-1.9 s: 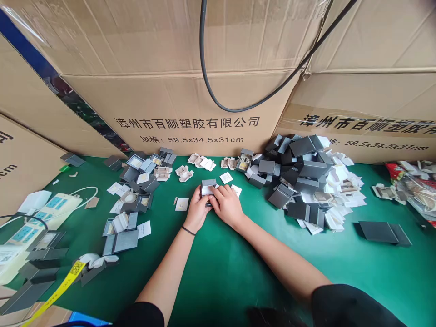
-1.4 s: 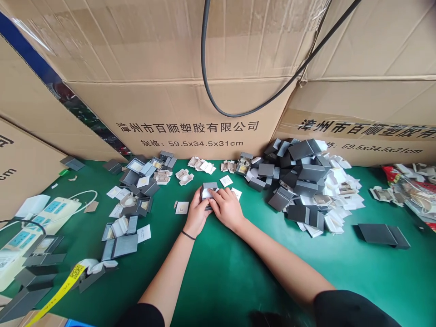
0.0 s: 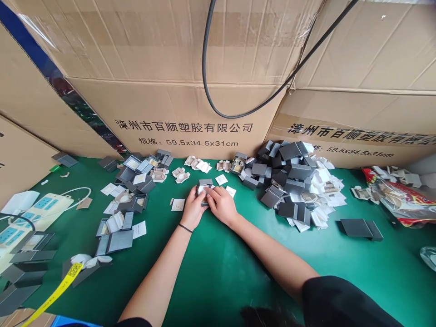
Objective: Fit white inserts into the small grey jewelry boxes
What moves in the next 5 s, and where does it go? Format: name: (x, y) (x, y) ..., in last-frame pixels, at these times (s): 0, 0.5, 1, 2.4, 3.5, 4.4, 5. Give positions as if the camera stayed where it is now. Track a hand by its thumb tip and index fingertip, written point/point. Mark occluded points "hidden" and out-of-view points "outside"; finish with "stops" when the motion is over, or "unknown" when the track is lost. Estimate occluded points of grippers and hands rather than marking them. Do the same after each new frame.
small grey hinged jewelry box: (205, 191) (205, 191) (203, 192) (208, 195) (156, 185) (209, 193) (207, 192)
left hand: (207, 192)/(203, 185) (205, 191)/(203, 186) (196, 192)/(201, 183) (202, 197)/(207, 186) (150, 189)/(157, 177) (200, 192)/(207, 186) (195, 190)/(205, 187)
right hand: (209, 196)/(205, 188) (209, 196)/(204, 189) (207, 196)/(204, 187) (209, 194)/(207, 190) (210, 173)/(207, 167) (226, 183)/(227, 175) (227, 186)/(225, 174)

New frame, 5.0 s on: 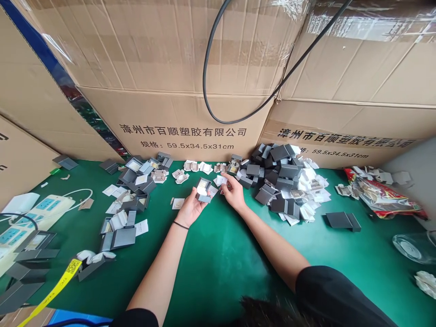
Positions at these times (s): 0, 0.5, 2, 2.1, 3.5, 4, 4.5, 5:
small grey hinged jewelry box: (206, 191) (208, 192) (208, 204) (206, 204) (184, 201) (192, 200) (192, 202) (195, 202)
white folded box insert: (180, 176) (180, 176) (180, 176) (180, 176) (204, 184) (206, 191) stops
left hand: (195, 188)/(204, 186) (198, 189)/(207, 188) (209, 203)/(210, 192) (208, 200)/(208, 192) (184, 188)/(194, 184) (195, 189)/(201, 186) (195, 191)/(201, 190) (200, 192)/(204, 191)
right hand: (224, 184)/(222, 175) (220, 188)/(218, 184) (210, 195)/(212, 191) (209, 197)/(211, 190) (213, 182)/(211, 177) (216, 192)/(216, 179) (212, 199)/(209, 188) (210, 199)/(207, 185)

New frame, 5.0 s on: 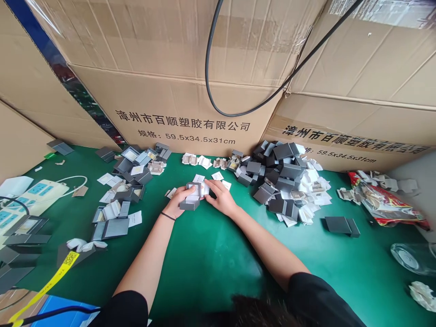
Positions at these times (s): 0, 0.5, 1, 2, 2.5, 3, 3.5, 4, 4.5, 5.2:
small grey hinged jewelry box: (191, 197) (194, 199) (195, 200) (201, 202) (194, 192) stops
white folded box insert: (203, 189) (204, 190) (205, 191) (209, 187) (216, 182) (213, 184) (204, 192) (205, 191) (205, 195) (202, 194)
left hand: (197, 187)/(201, 187) (199, 189)/(200, 187) (201, 190)/(202, 190) (204, 193)/(203, 191) (196, 186)/(192, 181) (198, 199)/(195, 176) (204, 200)/(200, 176) stops
right hand: (207, 195)/(205, 181) (205, 197)/(204, 181) (205, 197)/(204, 183) (208, 193)/(210, 180) (212, 187)/(216, 175) (210, 192)/(212, 179) (204, 199)/(208, 185) (204, 199)/(206, 187) (206, 201)/(204, 190) (211, 202)/(205, 192)

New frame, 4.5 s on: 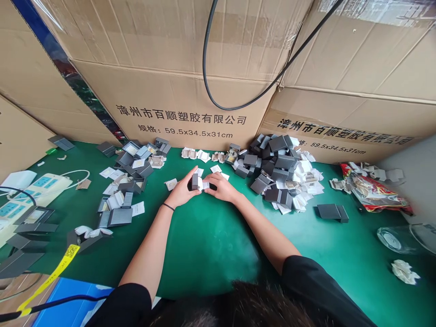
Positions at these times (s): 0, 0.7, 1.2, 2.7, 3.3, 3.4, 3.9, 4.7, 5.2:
small grey hinged jewelry box: (195, 183) (194, 183) (196, 183) (195, 184) (194, 184) (195, 183) (198, 190) (203, 180) (209, 182)
left hand: (201, 191)/(196, 166) (200, 192)/(196, 166) (200, 192)/(198, 172) (200, 193)/(197, 171) (200, 193)/(198, 172) (200, 194)/(199, 172) (201, 189)/(200, 168) (207, 182)/(204, 189) (209, 184)/(209, 184)
right hand: (205, 191)/(202, 182) (210, 193)/(204, 184) (203, 191)/(202, 176) (200, 192)/(201, 190) (201, 200)/(198, 188) (201, 200)/(198, 188) (212, 179)/(208, 184) (210, 182)/(210, 189) (212, 182)/(210, 188)

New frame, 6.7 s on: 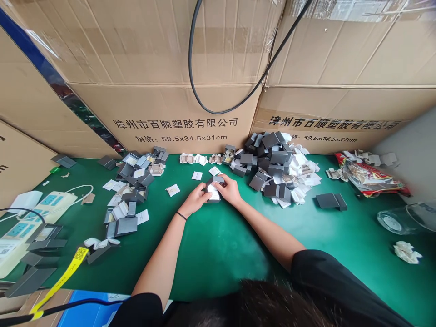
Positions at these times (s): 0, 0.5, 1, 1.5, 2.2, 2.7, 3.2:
small grey hinged jewelry box: (215, 190) (214, 193) (216, 186) (212, 184) (252, 169) hidden hidden
left hand: (212, 193)/(210, 190) (210, 189)/(209, 192) (212, 194)/(214, 181) (209, 193)/(212, 180) (250, 182)/(255, 166) (301, 144)/(309, 139) (298, 168)/(306, 146)
right hand: (214, 183)/(216, 180) (214, 184)/(216, 178) (212, 188)/(212, 189) (215, 188)/(212, 183) (257, 176)/(254, 153) (309, 156)/(308, 144) (306, 172)/(307, 158)

